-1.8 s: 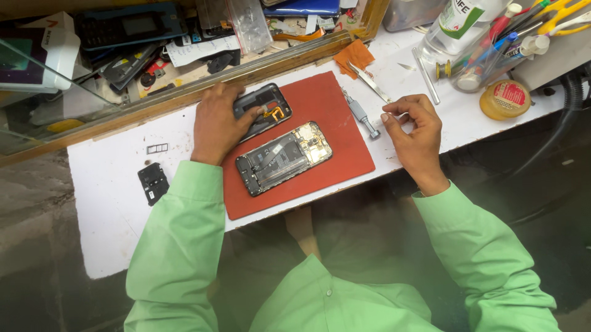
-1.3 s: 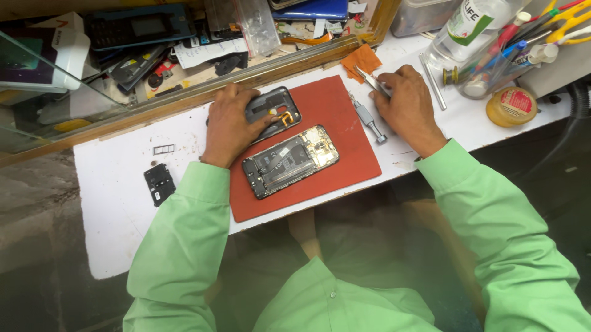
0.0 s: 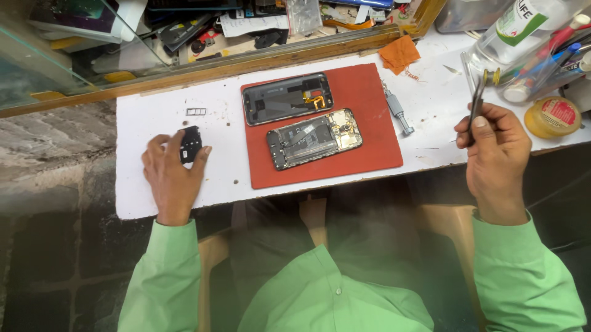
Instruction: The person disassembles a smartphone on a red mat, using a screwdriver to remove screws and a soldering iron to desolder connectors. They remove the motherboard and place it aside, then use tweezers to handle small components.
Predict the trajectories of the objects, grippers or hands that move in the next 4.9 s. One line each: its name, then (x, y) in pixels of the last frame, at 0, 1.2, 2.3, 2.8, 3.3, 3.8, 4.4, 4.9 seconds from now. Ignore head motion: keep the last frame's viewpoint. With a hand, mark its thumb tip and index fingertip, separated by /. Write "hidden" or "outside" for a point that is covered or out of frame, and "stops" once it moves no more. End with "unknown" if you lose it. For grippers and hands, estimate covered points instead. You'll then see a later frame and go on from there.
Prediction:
curved metal tweezers: (477, 103) (460, 121) (572, 120) (479, 135) (247, 183) (280, 165) (491, 106) (304, 132)
small black plastic motherboard cover: (189, 145) (212, 98) (223, 96) stops
round yellow flux jar: (550, 120) (550, 120) (545, 119) (448, 131) (244, 174) (232, 163) (221, 139) (227, 147)
round jar lid with red label: (559, 113) (559, 113) (552, 113) (455, 124) (242, 168) (271, 147) (466, 103) (456, 107)
left hand: (211, 147)/(182, 129) (221, 95)/(198, 64) (192, 98)/(194, 92) (275, 206)/(252, 172) (261, 186)/(230, 149) (248, 182)/(221, 143) (240, 156)/(207, 119) (243, 162)/(215, 128)
right hand: (478, 119)/(475, 112) (463, 132)/(460, 121) (520, 123)/(579, 112) (433, 145)/(459, 118) (232, 200)/(248, 145) (272, 175)/(281, 128) (461, 100)/(488, 89) (308, 140)/(304, 125)

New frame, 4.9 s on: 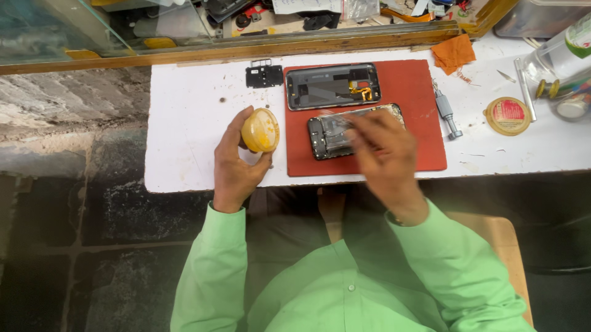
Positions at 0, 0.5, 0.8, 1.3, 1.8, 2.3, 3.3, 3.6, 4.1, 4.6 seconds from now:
opened smartphone body with battery and motherboard: (355, 132) (355, 132) (355, 132) (355, 132) (355, 132) (358, 132) (356, 134) (355, 137) (357, 143) (357, 146)
curved metal tweezers: (349, 124) (302, 128) (300, 129) (307, 132) (374, 143) (414, 127) (415, 124) (415, 125) (412, 120) (412, 118)
round yellow flux jar: (260, 130) (262, 131) (263, 131) (256, 127) (237, 123) stops
left hand: (271, 148)/(249, 109) (273, 150)/(254, 108) (273, 149)/(254, 108) (270, 144)/(244, 106) (256, 140)/(213, 108) (332, 162)/(315, 118) (328, 170)/(321, 130) (329, 173)/(316, 127) (334, 168)/(321, 127) (361, 109)/(366, 102)
right hand: (348, 132)/(347, 116) (308, 135)/(298, 125) (306, 136)/(296, 127) (309, 138)/(307, 125) (377, 148)/(373, 136) (412, 131)/(417, 120) (414, 128)/(418, 118) (414, 127)/(418, 118) (416, 126)/(419, 116) (415, 124)/(419, 113)

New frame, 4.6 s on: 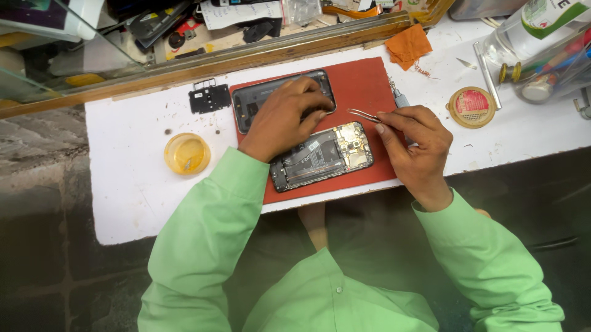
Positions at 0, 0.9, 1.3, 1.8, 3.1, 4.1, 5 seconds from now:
curved metal tweezers: (377, 119) (359, 105) (357, 104) (357, 103) (357, 102) (394, 133) (388, 132)
left hand: (323, 115)/(328, 106) (323, 123)/(325, 115) (323, 123)/(325, 116) (324, 122)/(326, 115) (324, 121)/(326, 114) (322, 120)/(322, 109) (332, 138)/(339, 119)
right hand: (381, 124)/(382, 113) (366, 108)/(360, 102) (369, 107)/(359, 102) (368, 104)/(358, 101) (367, 105)/(358, 98) (398, 135)/(399, 125) (394, 134)/(394, 125)

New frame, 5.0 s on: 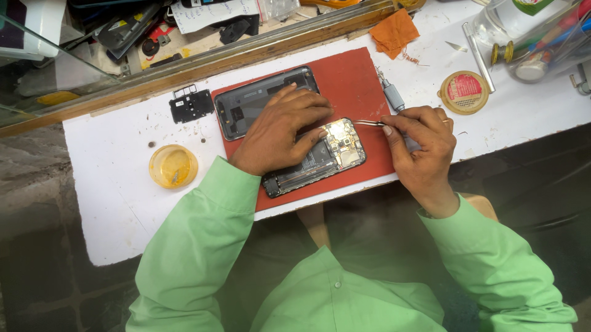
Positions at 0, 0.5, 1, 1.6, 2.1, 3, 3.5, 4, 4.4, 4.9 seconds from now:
curved metal tweezers: (380, 124) (380, 124) (379, 125) (380, 124) (390, 139) (391, 119) (384, 114) (382, 115) (383, 115) (401, 109)
right hand: (387, 126)/(386, 117) (384, 125)/(383, 118) (384, 127)/(382, 122) (385, 126)/(384, 123) (405, 123)/(393, 111) (404, 80)/(408, 77) (394, 77)/(399, 77) (391, 77)/(397, 77) (394, 78)/(398, 76) (401, 72)/(399, 80)

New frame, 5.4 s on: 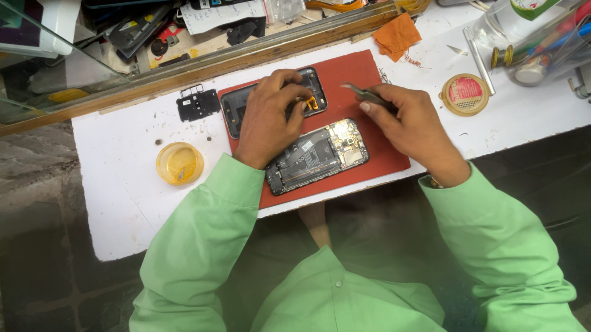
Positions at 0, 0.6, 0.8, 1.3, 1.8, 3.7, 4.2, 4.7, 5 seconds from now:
black phone back cover with orange flex cable: (274, 101) (274, 102) (275, 103) (275, 103) (275, 102) (269, 107) (268, 108) (267, 107) (254, 107)
curved metal tweezers: (370, 97) (350, 96) (349, 97) (346, 97) (337, 98) (421, 77) stops
left hand: (303, 107)/(308, 98) (301, 111)/(311, 106) (302, 110)/(312, 106) (301, 110)/(312, 106) (299, 110)/(312, 106) (268, 111)/(278, 109) (267, 110)/(277, 109) (257, 103)/(267, 101) (237, 93)/(249, 92)
right hand: (363, 107)/(363, 103) (356, 104)/(350, 88) (356, 104)/(348, 89) (356, 101)/(348, 88) (353, 97)/(348, 86) unknown

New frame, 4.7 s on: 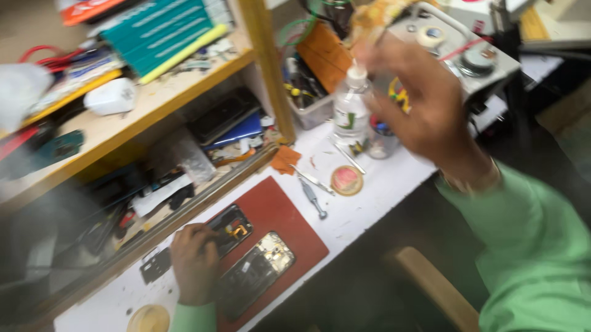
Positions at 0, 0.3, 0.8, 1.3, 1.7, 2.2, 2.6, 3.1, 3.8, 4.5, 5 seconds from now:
soldering iron with dark grey handle: hidden hidden hidden hidden (329, 209) (318, 215) (312, 218) (310, 228) stops
left hand: (209, 238)/(216, 233) (191, 238)/(200, 233) (201, 225)/(198, 212) (245, 226)/(218, 197) (248, 230)/(226, 206) (243, 228)/(225, 200) (242, 229)/(220, 198) stops
right hand: (370, 51)/(368, 58) (576, 85)/(563, 85) outside/(543, 14) unknown

